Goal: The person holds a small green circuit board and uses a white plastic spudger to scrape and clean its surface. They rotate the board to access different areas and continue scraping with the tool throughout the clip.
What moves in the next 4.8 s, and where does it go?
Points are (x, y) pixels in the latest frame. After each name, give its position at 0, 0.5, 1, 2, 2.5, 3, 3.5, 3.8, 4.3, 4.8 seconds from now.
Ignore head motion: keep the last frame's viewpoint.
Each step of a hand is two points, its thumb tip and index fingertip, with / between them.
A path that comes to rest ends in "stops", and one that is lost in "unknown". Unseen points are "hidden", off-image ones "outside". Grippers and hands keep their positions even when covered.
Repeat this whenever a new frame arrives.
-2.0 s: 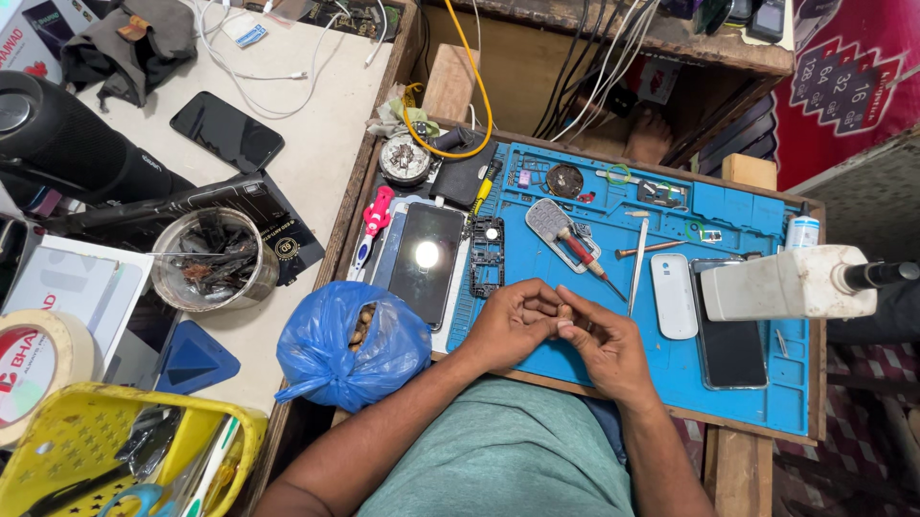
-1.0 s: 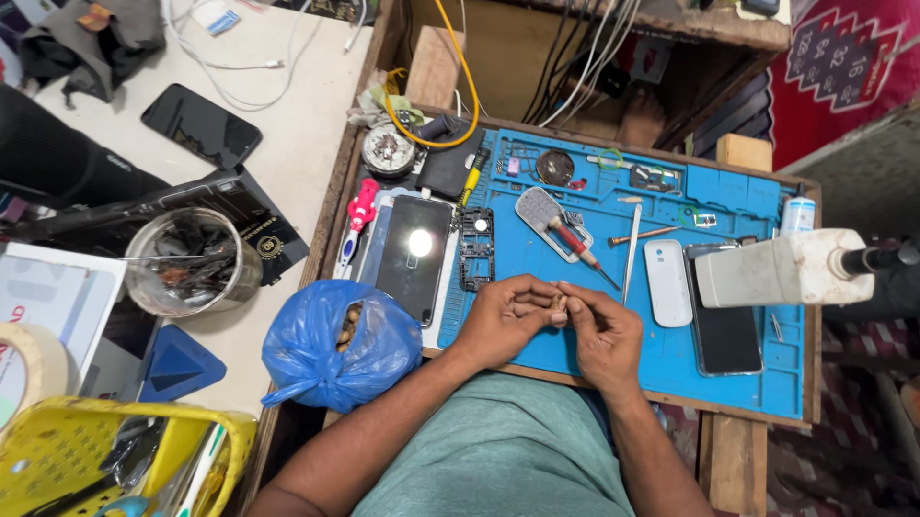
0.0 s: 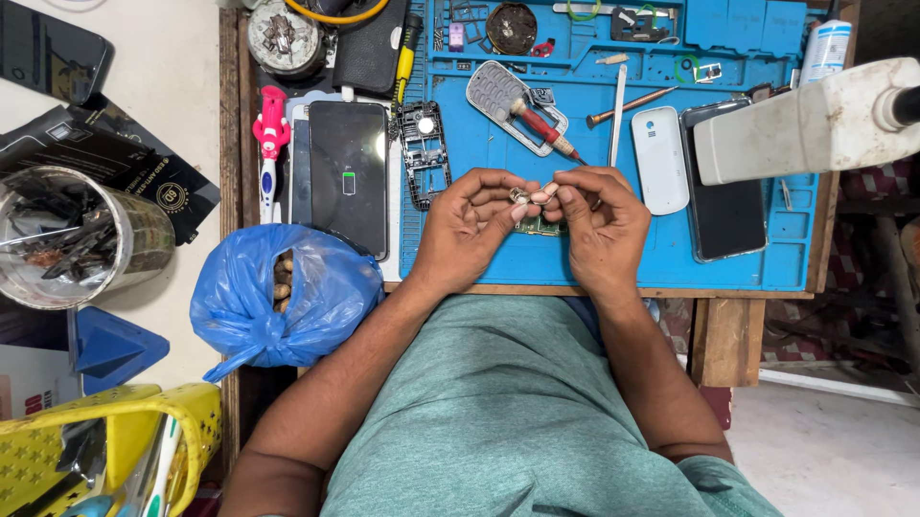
peanut in its shell: (526, 200) (544, 191) (533, 195) (518, 198) (514, 194) (502, 184) (506, 191) (509, 192) (510, 198) (624, 303)
pale peanut kernel: hidden hidden hidden hidden (565, 187) hidden hidden hidden (674, 234) outside
left hand: (522, 210)/(523, 185) (525, 213)/(533, 193) (523, 209)/(524, 186) (513, 207)/(505, 188) (509, 204)/(502, 190) (501, 199)/(492, 181) (503, 205)/(497, 189) (505, 205)/(497, 188) (508, 211)/(501, 194) (613, 312)/(624, 301)
right hand: (563, 187)/(558, 174) (548, 196)/(564, 167) (544, 198)/(547, 173) (540, 204)/(537, 171) (567, 202)/(566, 175) outside outside (570, 407)/(581, 364) (692, 245)/(698, 232) outside

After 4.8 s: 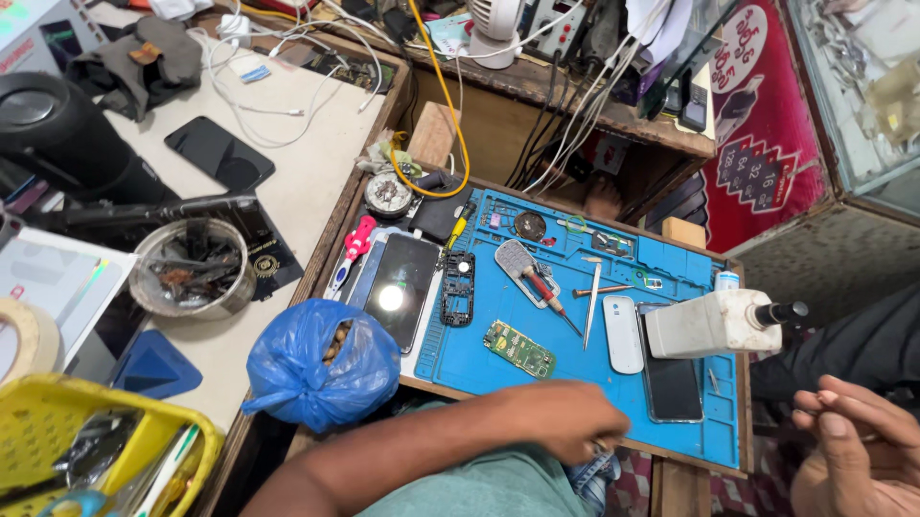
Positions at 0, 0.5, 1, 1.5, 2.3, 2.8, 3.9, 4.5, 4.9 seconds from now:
pale peanut kernel: (827, 396) (716, 378) hidden hidden hidden hidden hidden hidden hidden
left hand: (588, 452)/(598, 446) (577, 505)/(581, 497) (546, 462)/(567, 443) (494, 478)/(549, 454) (541, 416)/(533, 405) (553, 403)/(545, 392) (535, 420)/(526, 407) (533, 421)/(525, 408) (529, 423)/(521, 415)
right hand: (833, 409)/(838, 413) (724, 391)/(726, 378) (645, 370)/(644, 358) (553, 315)/(554, 300) (544, 310)/(544, 296) (553, 307)/(557, 294) (536, 316)/(541, 302) (530, 316)/(533, 300) (524, 320)/(528, 301)

